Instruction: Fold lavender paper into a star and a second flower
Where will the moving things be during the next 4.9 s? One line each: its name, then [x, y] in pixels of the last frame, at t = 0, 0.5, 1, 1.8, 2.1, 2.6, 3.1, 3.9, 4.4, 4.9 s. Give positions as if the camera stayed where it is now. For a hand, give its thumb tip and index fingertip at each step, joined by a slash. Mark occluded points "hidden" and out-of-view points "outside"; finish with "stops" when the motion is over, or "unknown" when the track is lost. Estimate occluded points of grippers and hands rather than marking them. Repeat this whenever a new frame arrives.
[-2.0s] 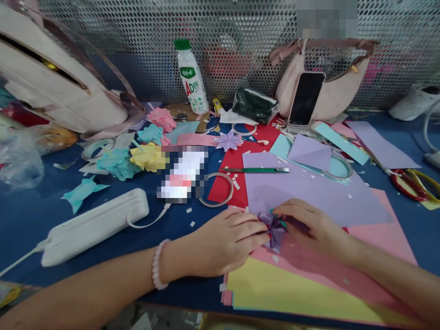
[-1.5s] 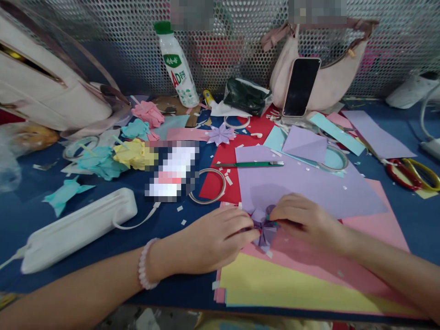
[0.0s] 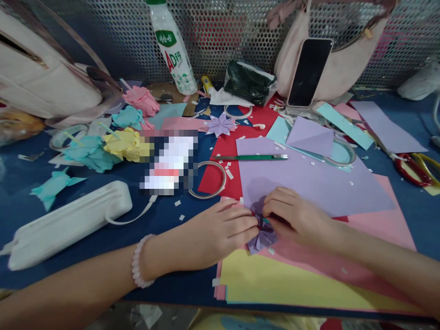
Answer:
left hand: [244, 240]/[257, 234] [244, 239]/[257, 235] [245, 243]/[257, 237] [243, 240]/[258, 236] [243, 242]/[256, 238] [245, 251]/[266, 247] [241, 244]/[258, 239] [246, 262]/[258, 246] [251, 262]/[257, 245] [246, 249]/[253, 245]
right hand: [267, 214]/[265, 223] [266, 215]/[264, 222] [265, 214]/[264, 219] [265, 212]/[264, 219] [266, 213]/[265, 219] [271, 211]/[257, 213] [274, 220]/[266, 220] [274, 225]/[274, 232] [273, 226]/[271, 235] [266, 235]/[271, 242]

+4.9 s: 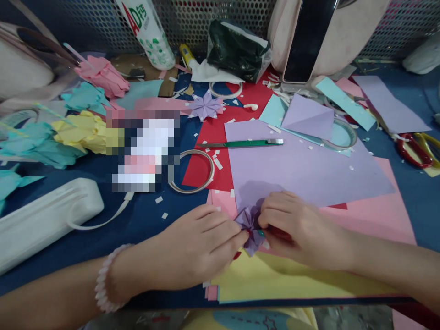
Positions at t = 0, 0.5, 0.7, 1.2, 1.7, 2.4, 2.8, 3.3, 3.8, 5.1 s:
left hand: [238, 248]/[246, 241] [235, 244]/[249, 237] [235, 241]/[249, 236] [238, 244]/[249, 240] [234, 238]/[253, 235] [231, 237]/[255, 234] [231, 237]/[252, 236] [233, 236]/[252, 235] [234, 233]/[253, 234] [232, 260]/[246, 254]
right hand: [260, 230]/[266, 237] [259, 230]/[264, 238] [260, 230]/[264, 237] [259, 230]/[264, 236] [275, 228]/[279, 243] [268, 216]/[265, 228] [276, 232]/[269, 235] [273, 234]/[268, 233] [263, 225]/[266, 233] [272, 264]/[273, 243]

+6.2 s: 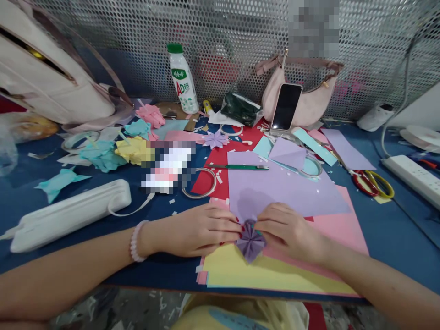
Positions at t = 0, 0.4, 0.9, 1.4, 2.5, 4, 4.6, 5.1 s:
lavender folded paper flower: [250, 240] [250, 241] [252, 246] [253, 240] [251, 231] [252, 243] [256, 240] [259, 246]
left hand: [223, 246]/[242, 243] [237, 233]/[250, 227] [246, 229]/[245, 232] [248, 225]/[250, 225] [244, 229]/[257, 208] [247, 223]/[255, 228] [248, 226]/[249, 237] [254, 233]/[254, 234]
right hand: [260, 231]/[253, 233] [257, 230]/[256, 236] [258, 227]/[255, 234] [260, 227]/[255, 231] [267, 223]/[265, 230] [264, 229]/[256, 231] [267, 228]/[259, 230] [263, 223]/[260, 232]

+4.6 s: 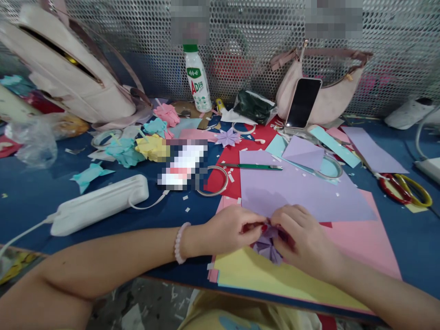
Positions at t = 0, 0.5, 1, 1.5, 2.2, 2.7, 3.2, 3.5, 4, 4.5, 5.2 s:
lavender folded paper flower: [269, 243] [272, 249] [267, 250] [267, 253] [267, 259] [267, 247] stops
left hand: [261, 228]/[262, 238] [267, 235]/[267, 236] [267, 241]/[266, 234] [267, 243]/[260, 240] [263, 244]/[251, 243] [264, 234]/[268, 228] [261, 231]/[265, 226] [262, 229]/[265, 226] [263, 229]/[266, 227] [265, 230]/[265, 226] [204, 164]/[199, 142]
right hand: [281, 231]/[273, 233] [277, 226]/[274, 234] [277, 229]/[274, 239] [274, 234]/[266, 239] [270, 238]/[266, 247] [281, 234]/[264, 233] [276, 231]/[261, 232] [274, 229]/[262, 229] [275, 225]/[270, 226] [269, 226]/[271, 229] [274, 224]/[268, 232]

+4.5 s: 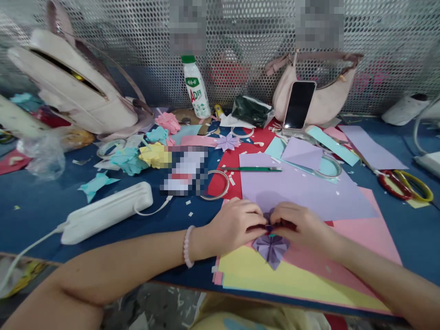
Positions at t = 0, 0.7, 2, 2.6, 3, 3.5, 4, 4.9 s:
left hand: [267, 231]/[267, 227] [205, 169]/[199, 148] [249, 243]/[259, 244] [248, 241]/[259, 243] [251, 231]/[258, 232] [268, 234]/[268, 228] [267, 236]/[261, 228] [267, 234]/[255, 245]
right hand: [271, 227]/[273, 230] [275, 225]/[270, 233] [275, 226]/[269, 233] [275, 225]/[269, 233] [276, 224]/[272, 233] [273, 226]/[272, 235] [272, 224]/[267, 229] [282, 228]/[268, 227]

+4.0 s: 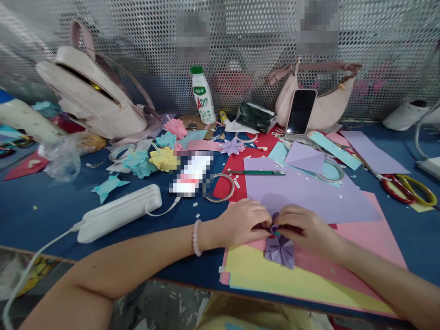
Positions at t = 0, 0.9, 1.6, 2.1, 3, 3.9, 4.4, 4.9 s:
lavender folded paper flower: [279, 246] [279, 241] [275, 234] [275, 240] [275, 243] [273, 245] stops
left hand: [272, 237]/[265, 230] [272, 235]/[261, 246] [265, 225]/[260, 235] [266, 226]/[269, 222] [269, 229]/[270, 225] [269, 231]/[271, 230] stops
right hand: [276, 226]/[272, 230] [286, 229]/[272, 228] [285, 229]/[268, 222] [277, 219]/[273, 226] [275, 223]/[273, 230] [275, 227]/[274, 233] stops

